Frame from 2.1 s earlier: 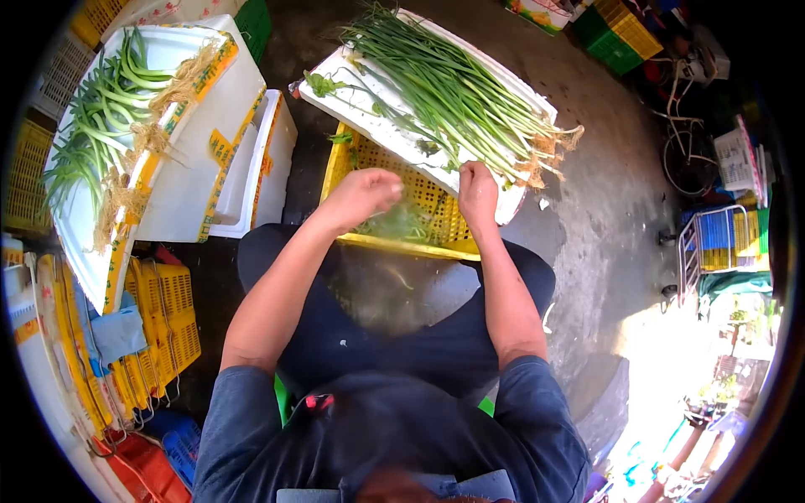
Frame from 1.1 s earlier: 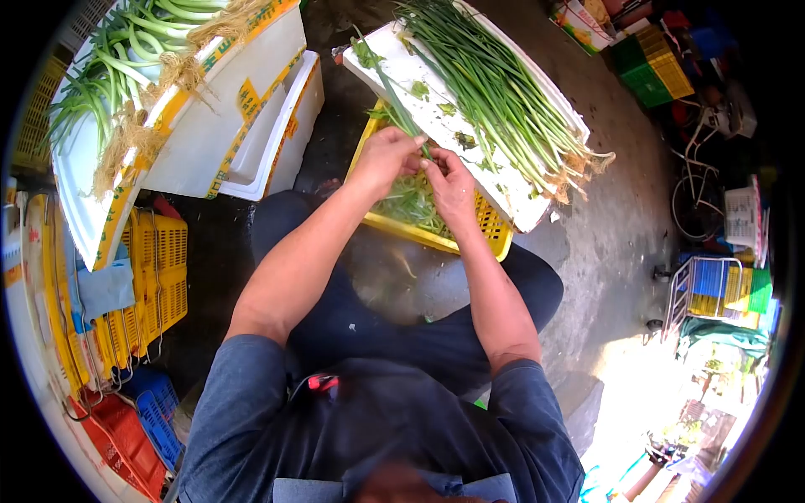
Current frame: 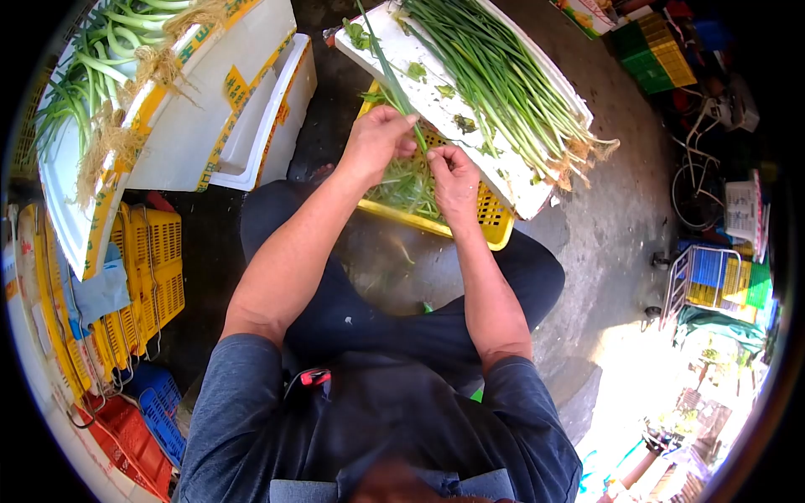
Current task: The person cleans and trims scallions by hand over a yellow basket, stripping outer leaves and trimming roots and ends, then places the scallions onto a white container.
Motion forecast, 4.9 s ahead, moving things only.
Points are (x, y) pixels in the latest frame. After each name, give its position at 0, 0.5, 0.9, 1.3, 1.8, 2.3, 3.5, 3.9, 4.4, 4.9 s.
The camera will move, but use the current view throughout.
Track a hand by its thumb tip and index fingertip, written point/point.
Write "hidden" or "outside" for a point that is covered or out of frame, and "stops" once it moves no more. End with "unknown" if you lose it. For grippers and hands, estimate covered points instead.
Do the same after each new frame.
thin scallion: (405, 107) (382, 102) (371, 97) (370, 92) (408, 103) (419, 105) (431, 115) (418, 112) (417, 124) (381, 107)
left hand: (412, 116)/(403, 124) (391, 104)/(384, 112) (370, 93)/(368, 100) (367, 88)/(372, 89) (407, 116)/(418, 112) (417, 125)/(430, 125) (425, 139)/(431, 132) (412, 131)/(417, 126) (419, 137)/(423, 132) (386, 107)/(387, 101)
right hand: (432, 156)/(429, 154) (449, 162)/(447, 161) (443, 181)/(440, 181) (438, 192)/(441, 183) (428, 146)/(432, 141) (426, 142)/(428, 138) (557, 121)/(553, 119) (534, 173)/(534, 172) (422, 151)/(421, 160) (433, 170)/(430, 179)

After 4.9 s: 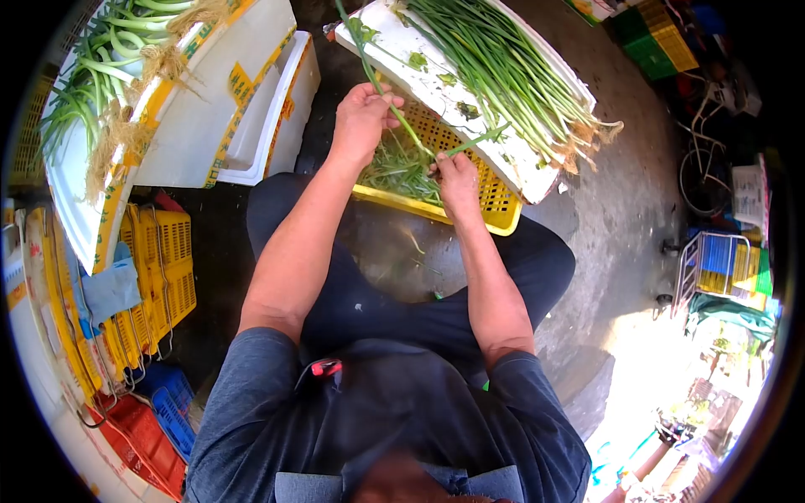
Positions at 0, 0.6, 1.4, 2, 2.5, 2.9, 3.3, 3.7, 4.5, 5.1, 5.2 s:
thin scallion: (384, 96) (352, 82) (370, 68) (450, 111) (454, 129) (416, 90) (377, 72) (380, 86) (391, 107) (395, 101) (390, 98)
scallion with long roots: hidden hidden hidden hidden hidden (502, 109) (488, 110) (457, 108) (414, 130) (414, 123) (412, 124)
left hand: (389, 95)/(389, 89) (346, 73)/(347, 68) (390, 85)/(387, 82) (437, 144)/(430, 135) (429, 142)/(428, 133) (414, 105)/(415, 103) (389, 81)/(388, 82) (405, 96)/(405, 101) (418, 117)/(412, 118) stops
right hand: (439, 157)/(436, 165) (463, 193)/(470, 193) (427, 174)/(428, 175) (522, 83)/(513, 77) (574, 111)/(573, 119) (550, 150)/(549, 143) (499, 140)/(505, 142) (469, 158)/(463, 158) (444, 173)/(441, 177) (417, 164)/(413, 176) (416, 174)/(412, 184)

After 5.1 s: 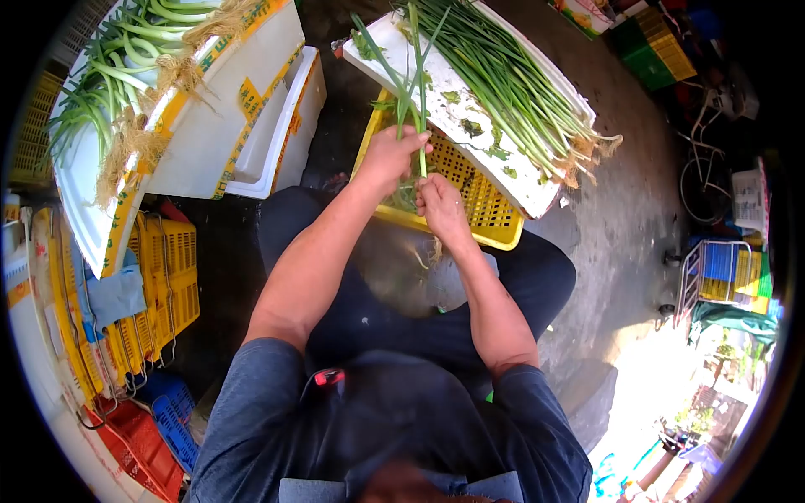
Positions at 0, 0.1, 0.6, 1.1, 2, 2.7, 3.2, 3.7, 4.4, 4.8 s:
thin scallion: (401, 119) (396, 116) (393, 115) (401, 121) (398, 116) (363, 115) (379, 112) (392, 115) (430, 148) (433, 143)
scallion with long roots: (420, 141) (417, 141) (417, 141) (423, 152) (423, 150) (390, 132) (402, 132) (410, 141) (435, 162) (438, 161)
left hand: (425, 134)/(418, 136) (423, 132)/(417, 134) (422, 129)/(413, 131) (427, 133)/(424, 136) (423, 127)/(421, 130) (385, 110)/(381, 117) (404, 115)/(400, 124) (416, 129)/(410, 134) (441, 160)/(435, 164) (444, 157)/(441, 168)
right hand: (422, 180)/(418, 192) (422, 190)/(418, 200) (432, 185)/(429, 188) (438, 189)/(430, 194) (448, 182)/(439, 185) (511, 207)/(499, 208) (438, 191)/(438, 187) (443, 189)/(443, 190) (530, 148)/(528, 146) (463, 154)/(460, 156)

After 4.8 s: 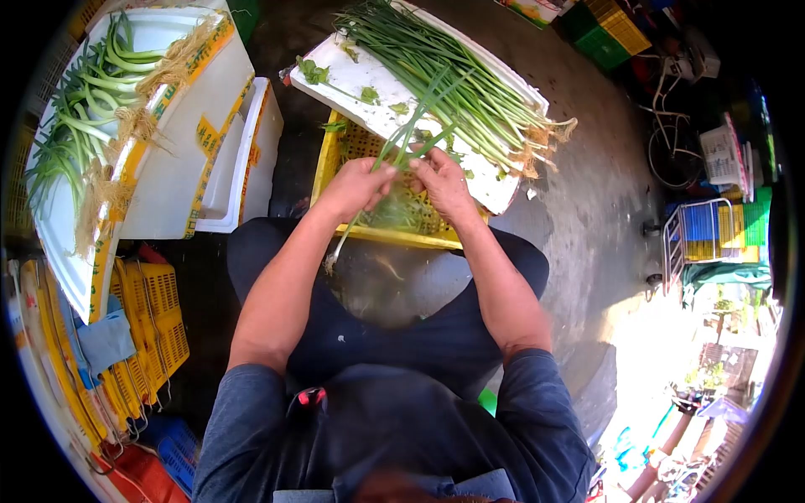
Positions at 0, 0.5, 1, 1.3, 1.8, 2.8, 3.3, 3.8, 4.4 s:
thin scallion: (381, 157) (326, 125) (323, 123) (318, 123) (328, 134) hidden hidden hidden hidden
scallion with long roots: (387, 174) (338, 153) (337, 148) (332, 145) (340, 163) (344, 159) (358, 163) (381, 166) (366, 165)
thick scallion with white stem: hidden hidden (470, 112) (462, 115) (420, 148) (452, 142) (412, 147) (398, 158) (388, 155)
leafy scallion: hidden hidden hidden hidden (377, 129) (337, 128) stops
left hand: (393, 169)/(393, 180) (349, 125)/(353, 132) (348, 123)/(343, 130) (346, 121)/(342, 127) (354, 134)/(351, 139) (361, 136)/(361, 142) (376, 146)/(377, 148) (400, 154)/(398, 157) (391, 161)/(385, 162)
right hand: (412, 163)/(410, 165) (416, 178)/(417, 172) (503, 122)/(504, 122) (484, 128)/(487, 125) (433, 197)/(427, 187) (460, 163)/(462, 155) (419, 194)/(426, 180) (422, 192)/(429, 179) (406, 167)/(404, 167)

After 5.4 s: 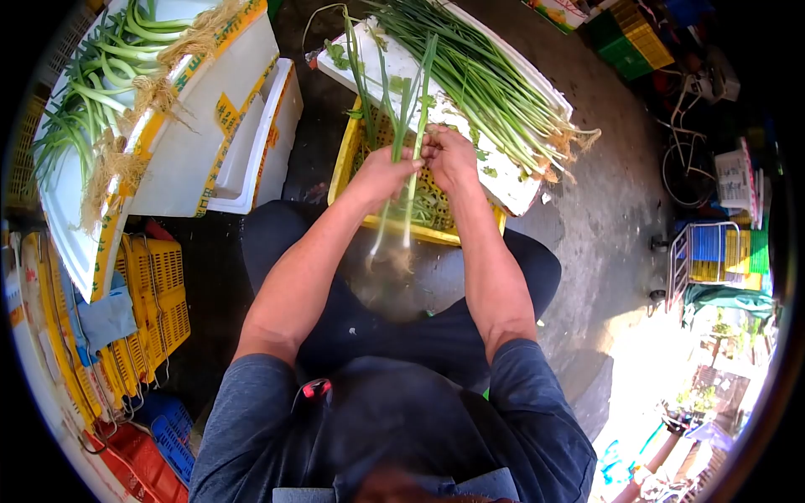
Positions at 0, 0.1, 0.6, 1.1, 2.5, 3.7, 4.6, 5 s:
scallion with long roots: (396, 157) (394, 158) (394, 160) (394, 160) (395, 161) (381, 157) (357, 148) (342, 144)
thick scallion with white stem: (419, 141) (419, 142) (416, 149) (419, 148) (419, 150) (399, 161) (372, 157) (355, 140)
pale outer scallion leaf: hidden hidden hidden hidden hidden (428, 218) (454, 316) (539, 302)
left hand: (421, 165)/(413, 163) (421, 165)/(412, 163) (424, 167)/(412, 165) (424, 166)/(412, 163) (418, 157)/(418, 163) (401, 143)/(404, 153) (364, 120)/(370, 126) (347, 115)/(356, 122)
right hand: (432, 132)/(428, 136) (432, 134)/(427, 136) (424, 151)/(421, 153) (428, 148)/(422, 151) (424, 157)/(422, 160) (434, 229)/(426, 227) (487, 344)/(486, 350) (574, 328)/(571, 323)

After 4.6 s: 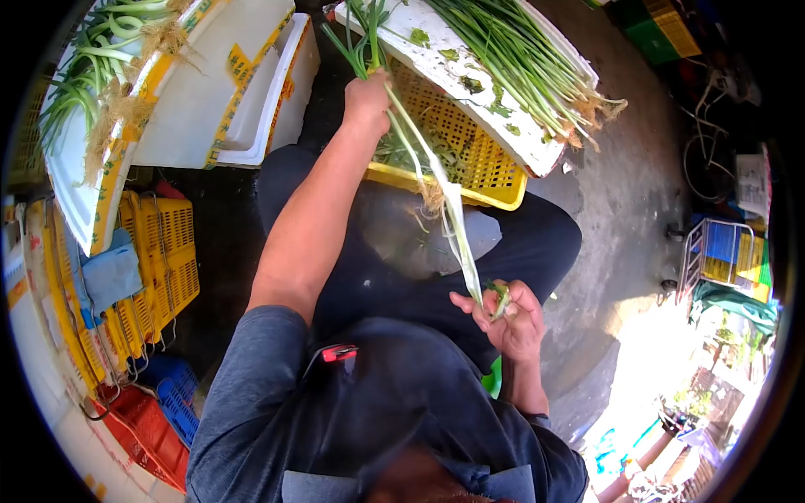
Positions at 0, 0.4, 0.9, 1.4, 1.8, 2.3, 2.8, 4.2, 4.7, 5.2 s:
scallion with long roots: (375, 94) (360, 90) (351, 87) (357, 84) (357, 90) (347, 82) (318, 68) (412, 78) (402, 83) (383, 86)
thick scallion with white stem: (391, 98) (373, 86) (367, 86) (377, 88) (376, 93) (362, 86) (324, 64) (416, 64) (413, 82) (395, 83)
leafy scallion: (404, 98) (404, 98) (404, 98) (404, 98) (404, 98) (404, 98) (387, 76) (473, 45) (420, 59) (401, 86)
pale outer scallion leaf: (472, 270) (563, 263) (473, 159) hidden hidden hidden hidden hidden hidden hidden
left hand: (383, 67)/(389, 72) (366, 60)/(374, 68) (360, 60)/(367, 67) (367, 57)/(374, 67) (364, 62)/(370, 71) (355, 55)/(362, 62) (340, 38)/(337, 45) (433, 86)/(433, 74) (431, 83)/(436, 81) (404, 71)/(404, 74)
right hand: (506, 303)/(504, 310) (597, 294)/(594, 289) (500, 175)/(495, 163) (439, 182)/(435, 180) (442, 197)/(437, 201) (490, 173)/(492, 164) (395, 110)/(407, 101) (494, 41)/(489, 44) (436, 66)/(434, 69) (472, 133)/(472, 133)

